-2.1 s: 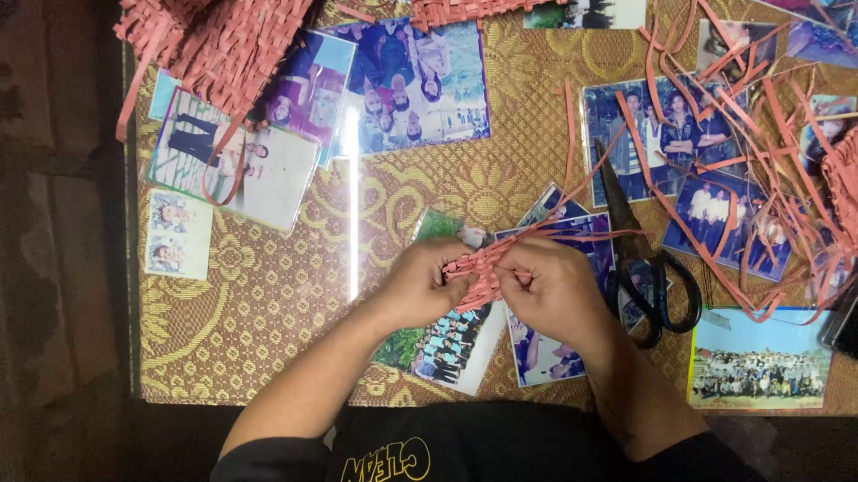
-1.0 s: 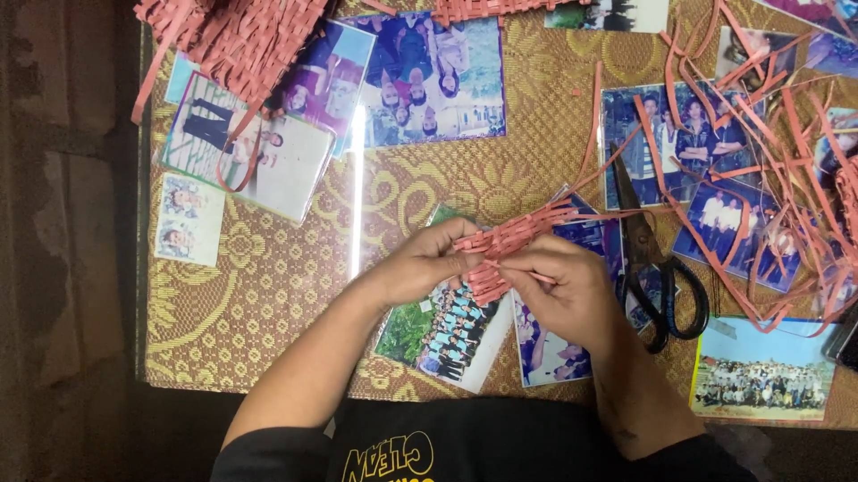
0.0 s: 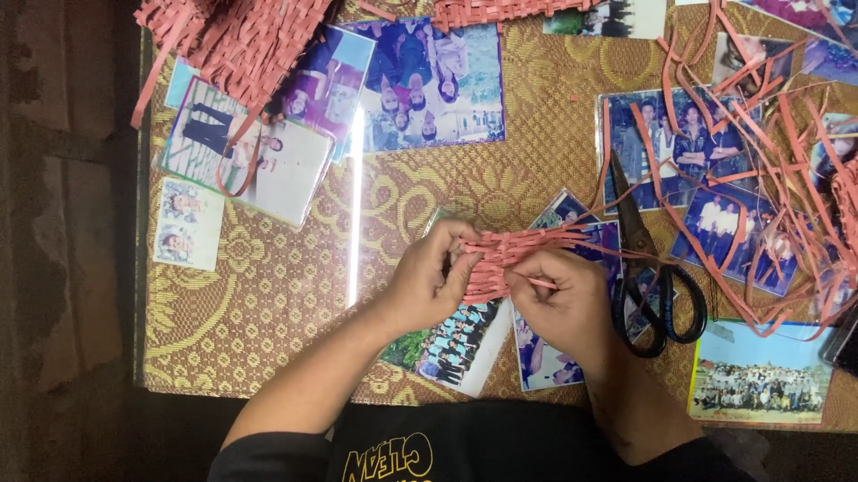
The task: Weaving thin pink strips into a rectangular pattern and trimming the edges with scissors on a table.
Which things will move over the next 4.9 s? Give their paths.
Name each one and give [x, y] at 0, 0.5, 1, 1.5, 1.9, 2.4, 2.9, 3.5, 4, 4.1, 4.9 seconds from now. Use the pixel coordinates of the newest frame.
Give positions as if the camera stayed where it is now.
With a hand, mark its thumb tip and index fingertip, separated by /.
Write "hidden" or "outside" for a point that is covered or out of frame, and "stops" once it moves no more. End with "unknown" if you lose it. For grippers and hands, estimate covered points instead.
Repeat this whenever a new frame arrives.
pink woven rectangular panel with loose strip ends: [507, 261] [505, 270] [509, 253] [508, 245] [505, 249] [507, 254] [510, 247] [511, 255] [512, 247] [512, 246] [499, 233]
left hand: [476, 257]/[476, 240] [486, 266]/[487, 268] [478, 250]/[473, 213] [484, 252]/[483, 265] [480, 256]/[476, 272] [481, 260]/[477, 277] [471, 248]/[474, 272] [465, 253]/[479, 263] [482, 269]/[489, 244] [485, 269]/[492, 245] [461, 233]/[451, 199]
right hand: [518, 276]/[509, 282] [515, 280]/[504, 291] [506, 273]/[505, 271] [511, 258]/[508, 257] [520, 258]/[516, 261] [507, 261]/[502, 261] [533, 259]/[527, 259] [525, 266]/[522, 273] [522, 255]/[518, 264] [524, 257]/[518, 267] [518, 267]/[513, 258]

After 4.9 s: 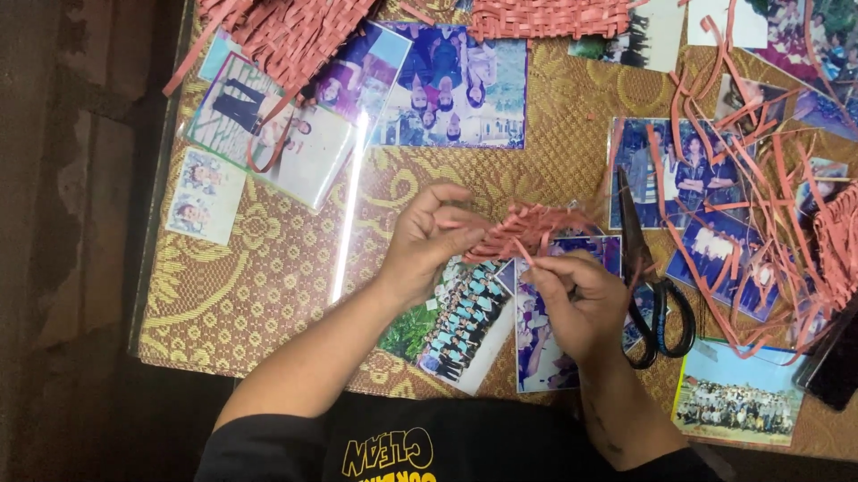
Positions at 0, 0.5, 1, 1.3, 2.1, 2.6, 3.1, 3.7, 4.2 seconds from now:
pink woven rectangular panel with loose strip ends: [517, 233] [512, 252] [504, 260] [474, 260] [473, 271] [491, 281] [434, 233] [477, 195] [457, 199]
left hand: [482, 229]/[475, 197] [507, 273]/[519, 249] [501, 277]/[504, 276] [478, 255]/[490, 239] [494, 270]/[490, 273] [504, 296]/[490, 299] [424, 208]/[366, 165] [427, 242]/[463, 196] [479, 240]/[464, 196]
right hand: [532, 268]/[528, 259] [524, 287]/[516, 282] [509, 298]/[512, 286] [503, 246]/[514, 210] [489, 203]/[496, 216] [552, 181]/[544, 198] [518, 392]/[517, 401] [508, 320]/[503, 318] [494, 305]/[490, 302]

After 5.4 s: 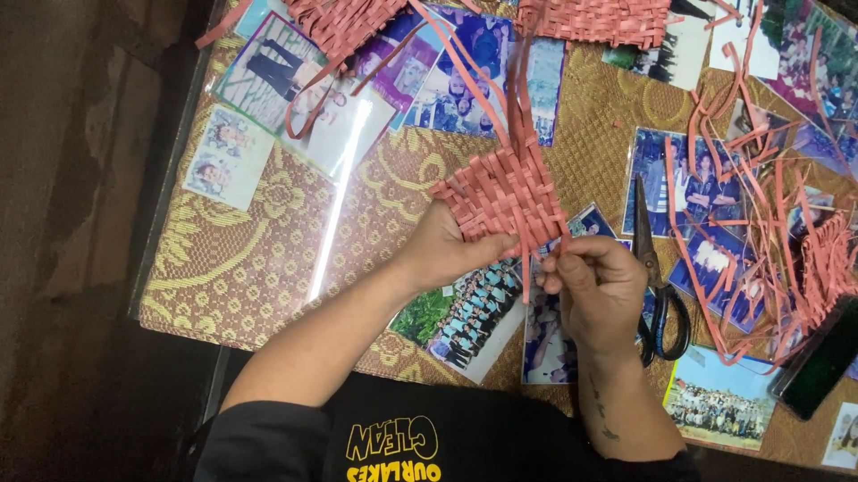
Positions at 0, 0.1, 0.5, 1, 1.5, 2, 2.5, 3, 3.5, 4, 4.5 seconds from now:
pink woven rectangular panel with loose strip ends: [501, 201] [501, 201] [501, 206] [498, 224] [511, 223] [508, 217] [511, 220] [514, 232] stops
left hand: [515, 243]/[519, 221] [517, 244]/[521, 218] [516, 236]/[519, 220] [529, 249]/[531, 227] [514, 254]/[521, 226] [504, 238]/[505, 204] [511, 231]/[513, 208] [524, 254]/[530, 229] [516, 253]/[523, 232] [501, 241]/[511, 248] [514, 224]/[534, 233]
right hand: [563, 257]/[562, 247] [562, 258]/[563, 248] [558, 257]/[564, 251] [537, 272]/[543, 268] [548, 263]/[557, 258] [565, 268]/[569, 261] [558, 271]/[561, 270] [578, 264]/[584, 257] [543, 251]/[550, 243] [533, 247]/[536, 251] [550, 242]/[549, 249]

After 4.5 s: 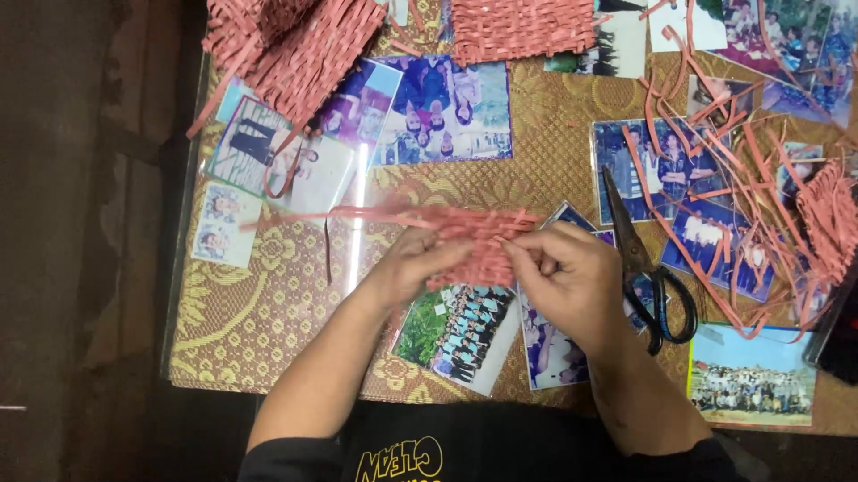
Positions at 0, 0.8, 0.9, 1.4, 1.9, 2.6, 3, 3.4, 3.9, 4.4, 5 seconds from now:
pink woven rectangular panel with loose strip ends: [476, 246] [484, 240] [485, 245] [490, 253] [489, 257] [489, 256] [490, 258] [487, 264] [491, 251] [490, 252] [493, 261]
left hand: [472, 238]/[498, 242] [485, 222]/[479, 241] [487, 223]/[475, 248] [487, 246]/[475, 259] [491, 242]/[464, 266] [499, 246]/[481, 267] [485, 245]/[487, 256] [488, 251]/[491, 258] [478, 232]/[482, 231] [473, 251]/[474, 245] [487, 255]/[486, 267]
right hand: [514, 247]/[513, 254] [506, 247]/[506, 250] [505, 247]/[507, 252] [515, 256]/[519, 273] [518, 261]/[511, 264] [521, 258]/[522, 261] [521, 260]/[523, 269] [512, 263]/[515, 272] [517, 254]/[512, 256] [511, 259]/[508, 265] [518, 262]/[515, 273]

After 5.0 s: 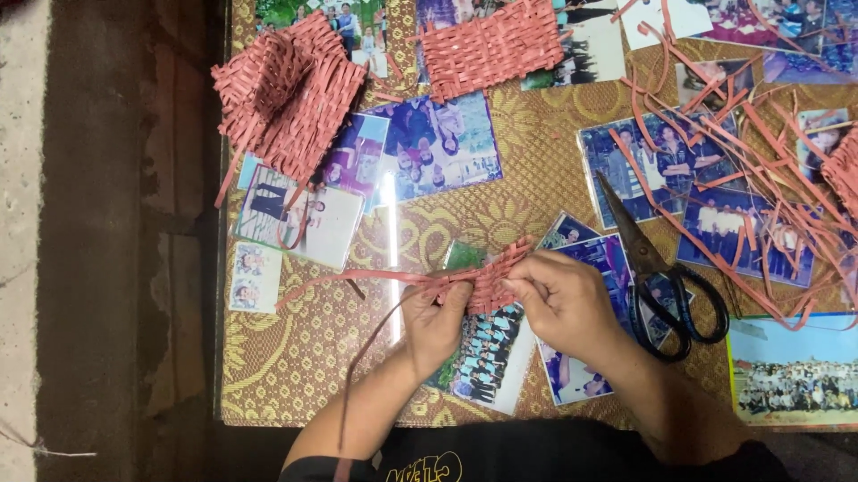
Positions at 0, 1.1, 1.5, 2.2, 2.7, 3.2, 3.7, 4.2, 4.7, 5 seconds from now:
pink woven rectangular panel with loose strip ends: [487, 281] [480, 284] [481, 283] [490, 281] [491, 288] [491, 278] [484, 271] [489, 277] [479, 265] [481, 267]
left hand: [479, 276]/[482, 287] [461, 270]/[455, 299] [466, 273]/[464, 299] [477, 276]/[485, 273] [472, 285]/[479, 280] [477, 262]/[482, 268] [456, 250]/[466, 253] [463, 261]/[467, 262] [471, 238]/[471, 264] [476, 247]/[466, 278]
right hand: [511, 279]/[509, 290] [506, 281]/[509, 295] [503, 285]/[507, 300] [522, 284]/[519, 292] [518, 286]/[518, 296] [529, 297]/[517, 281] [531, 279]/[526, 255] [515, 284]/[511, 271] [504, 268]/[505, 259] [507, 269]/[505, 270]

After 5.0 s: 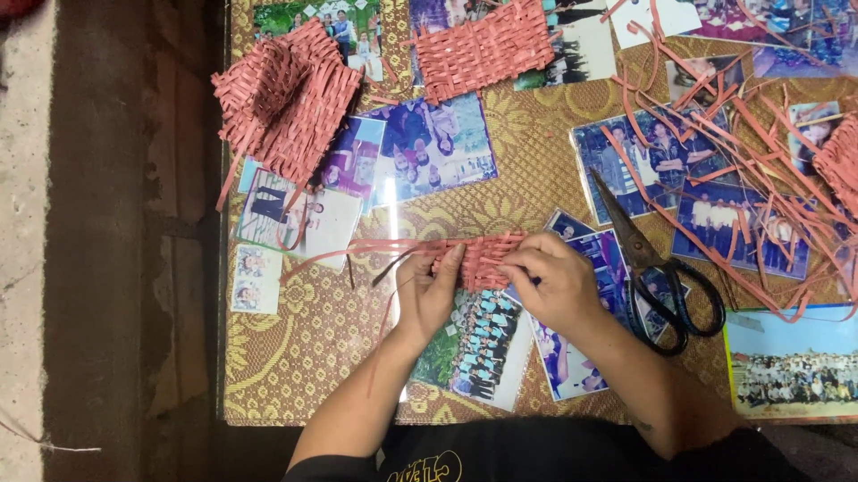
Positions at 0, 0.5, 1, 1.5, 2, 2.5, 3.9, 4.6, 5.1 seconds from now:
pink woven rectangular panel with loose strip ends: [479, 262] [484, 272] [479, 261] [486, 254] [481, 252] [486, 249] [515, 215] [527, 221] [493, 237]
left hand: [473, 242]/[464, 273] [480, 244]/[476, 267] [474, 233]/[471, 273] [472, 256]/[469, 237] [468, 250]/[461, 241] [457, 243]/[456, 246] [496, 284]/[499, 275] [491, 276]/[490, 258] [481, 256]/[455, 221]
right hand: [505, 264]/[503, 266] [512, 277]/[511, 278] [502, 262]/[503, 266] [505, 252]/[508, 250] [517, 256]/[517, 250] [519, 242]/[525, 221] [548, 222]/[543, 208] [561, 225]/[569, 211] [534, 245]/[534, 233]

